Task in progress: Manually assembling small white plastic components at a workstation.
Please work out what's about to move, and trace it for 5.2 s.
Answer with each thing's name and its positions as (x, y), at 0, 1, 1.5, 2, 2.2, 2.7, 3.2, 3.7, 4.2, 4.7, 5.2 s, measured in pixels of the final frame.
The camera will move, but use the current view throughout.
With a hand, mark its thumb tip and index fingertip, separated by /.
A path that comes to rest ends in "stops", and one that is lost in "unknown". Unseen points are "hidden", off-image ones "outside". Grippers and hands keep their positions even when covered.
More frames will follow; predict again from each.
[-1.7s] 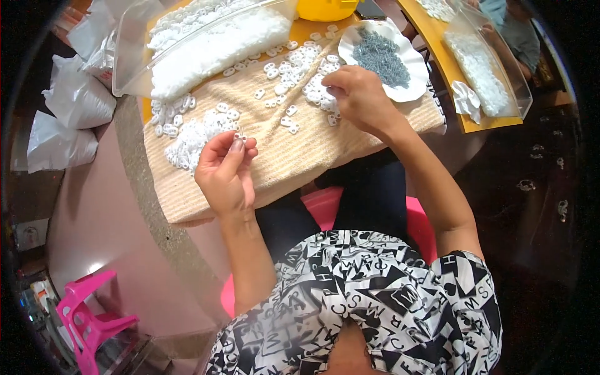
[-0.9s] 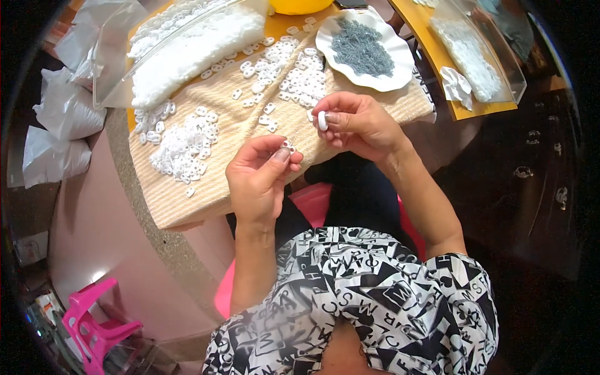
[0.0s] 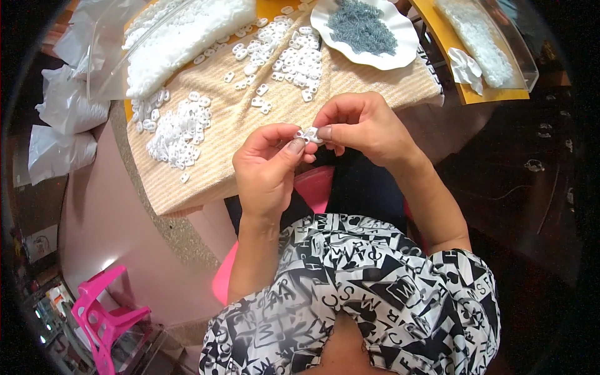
small white plastic two-hole insert: (301, 136) (308, 140) (308, 146) (307, 151) (307, 151) (308, 151) (310, 126) hidden hidden hidden hidden
white oval plastic housing: (313, 135) (315, 126) (309, 136) (310, 144) (309, 146) (310, 147) (312, 121) hidden hidden hidden hidden
small white plastic two-hole insert: (229, 77) (229, 77) (229, 77) (229, 77) (229, 77) (229, 77) (229, 77) (229, 77) (229, 77) (229, 77) (258, 97)
left hand: (297, 142)/(295, 128) (302, 143)/(301, 131) (309, 149)/(304, 128) (314, 159)/(306, 137) (315, 158)/(304, 140) (315, 158)/(302, 138) (287, 138)/(292, 121) (256, 131)/(256, 118) (238, 126)/(239, 115) (222, 91)/(218, 86) (228, 75)/(228, 70)
right hand: (322, 134)/(317, 129) (325, 127)/(322, 118) (320, 133)/(316, 131) (319, 145)/(314, 141) (319, 146)/(314, 142) (320, 146)/(316, 143) (321, 118)/(315, 111) outside (385, 55)/(385, 50) (390, 56)/(389, 51) (385, 58)/(379, 53)

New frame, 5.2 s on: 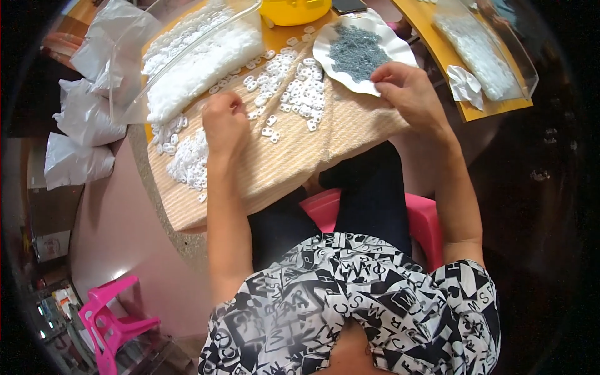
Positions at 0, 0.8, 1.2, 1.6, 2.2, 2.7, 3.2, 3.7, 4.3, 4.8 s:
small white plastic two-hole insert: (267, 128) (322, 174) (326, 177) (329, 180) (328, 181) (313, 167) (322, 171) (325, 176) (325, 171) (243, 153)
tiny metal spring: hidden (323, 166) (331, 171) (332, 175) (330, 177) (327, 161) (327, 167) (328, 173) (328, 167) hidden
left hand: (240, 106)/(240, 101) (315, 175)/(314, 163) (319, 178)/(318, 166) (322, 182)/(324, 175) (320, 183)/(322, 178) (312, 169)/(308, 162) (321, 174)/(317, 170) (323, 181)/(318, 178) (321, 176)/(319, 173) (244, 156)/(237, 148)
right hand: (381, 86)/(376, 80) (337, 165)/(327, 162) (336, 172)/(333, 159) (338, 177)/(338, 167) (337, 178)/(335, 172) (337, 165)/(331, 158) (336, 171)/(334, 165) (335, 173)/(334, 172) (335, 168)/(332, 169) (307, 109)/(301, 105)

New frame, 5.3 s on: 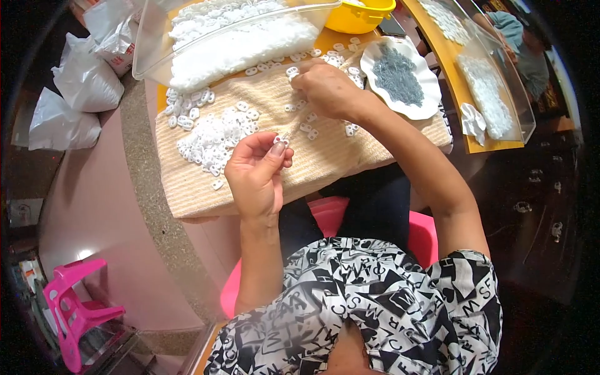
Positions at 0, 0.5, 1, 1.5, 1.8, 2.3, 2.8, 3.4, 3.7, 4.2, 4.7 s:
small white plastic two-hole insert: (281, 141) (304, 148) (342, 165) (347, 168) (349, 168) (349, 167) (351, 169) (358, 176) stops
white oval plastic housing: hidden (342, 118) (365, 154) (364, 163) (364, 164) (365, 161) (365, 162) (363, 167) (359, 169) (363, 178) (359, 176)
left hand: (278, 145)/(272, 135) (302, 152)/(299, 142) (338, 170)/(335, 155) (342, 173)/(340, 159) (344, 174)/(342, 160) (346, 172)/(342, 159) (348, 174)/(345, 160) (352, 176)/(353, 164) (354, 178)/(353, 159) (361, 185)/(360, 171) (358, 183)/(356, 171)
right hand: (310, 93)/(306, 90) (349, 118)/(337, 114) (370, 157)/(361, 144) (371, 163)/(362, 157) (370, 166)/(366, 159) (371, 168)/(369, 153) (371, 168)/(367, 157) (369, 167)/(364, 163) (367, 168)/(363, 166) (367, 176)/(363, 174) (362, 177)/(360, 176)

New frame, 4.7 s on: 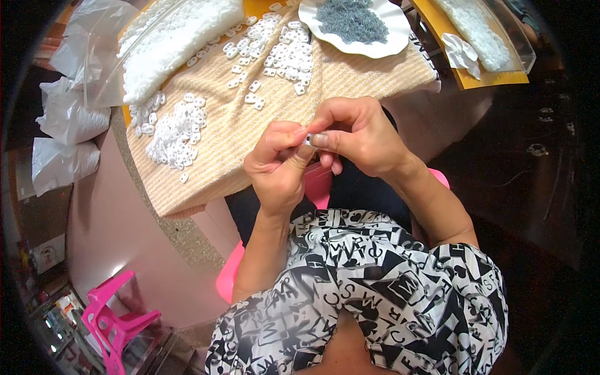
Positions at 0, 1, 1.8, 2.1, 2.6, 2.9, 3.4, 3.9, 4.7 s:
small white plastic two-hole insert: (308, 142) (301, 125) (296, 130) (136, 121) (201, 106) (300, 124) (307, 127) (309, 128) (306, 124)
white oval plastic housing: (309, 139) (299, 130) (294, 134) (136, 124) (200, 110) (298, 129) (306, 133) (308, 135) (306, 130)
left hand: (311, 146)/(305, 134) (299, 140)/(291, 111) (290, 137)/(287, 119) (134, 126)/(128, 121) (191, 115)/(190, 98) (286, 129)/(287, 112) (297, 140)/(295, 117) (303, 142)/(303, 119) (308, 137)/(304, 113)
right hand: (313, 139)/(310, 139) (315, 130)/(298, 118) (309, 133)/(295, 123) (316, 121)/(308, 108) (319, 127)/(306, 114) (317, 126)/(305, 122) (324, 123)/(310, 123) (326, 121)/(312, 129) (321, 119)/(316, 128)

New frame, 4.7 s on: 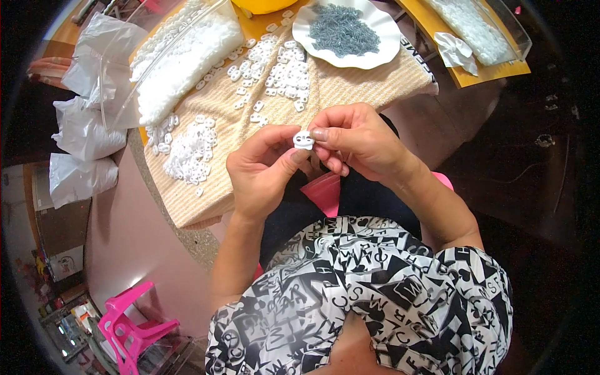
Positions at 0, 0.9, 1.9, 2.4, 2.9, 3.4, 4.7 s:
small white plastic two-hole insert: (303, 138) (176, 132) hidden hidden hidden hidden hidden
white oval plastic housing: (303, 143) (177, 135) hidden hidden hidden hidden hidden
small white plastic two-hole insert: (255, 117) (255, 117) (255, 117) (250, 116) (244, 115) (238, 113) (277, 131)
left hand: (304, 150)/(299, 128) (180, 137)/(175, 129) (165, 156)/(157, 147) (253, 121)/(257, 115) (247, 122)/(248, 118) (234, 113)/(234, 102) (273, 135)/(273, 126)
right hand: (316, 132)/(313, 141) (322, 127)/(318, 132) (369, 46)/(364, 39) (376, 38)/(370, 34) (373, 42)/(368, 41) (364, 24)/(356, 20) (317, 101)/(312, 98)

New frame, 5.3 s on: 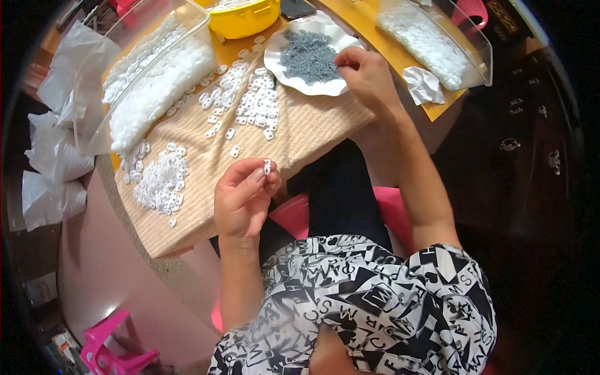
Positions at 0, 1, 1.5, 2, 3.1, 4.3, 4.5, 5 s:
small white plastic two-hole insert: (267, 167) (262, 167) (263, 166) (260, 166) (263, 164) (269, 160) (271, 161) (283, 167)
tiny metal spring: hidden hidden hidden hidden hidden (286, 134) (272, 150) (277, 159)
left hand: (259, 176)/(261, 163) (257, 173)/(254, 162) (258, 173)/(254, 163) (256, 171)/(252, 162) (255, 169)/(252, 158) (259, 170)/(255, 156) (260, 171)/(256, 157) (272, 176)/(268, 161)
right hand: (339, 70)/(336, 65) (338, 67)/(330, 63) (334, 71)/(326, 66) (329, 78)/(330, 79) (336, 68)/(331, 64) (296, 128)/(284, 128) (286, 148)/(272, 143) (284, 156)/(278, 142)

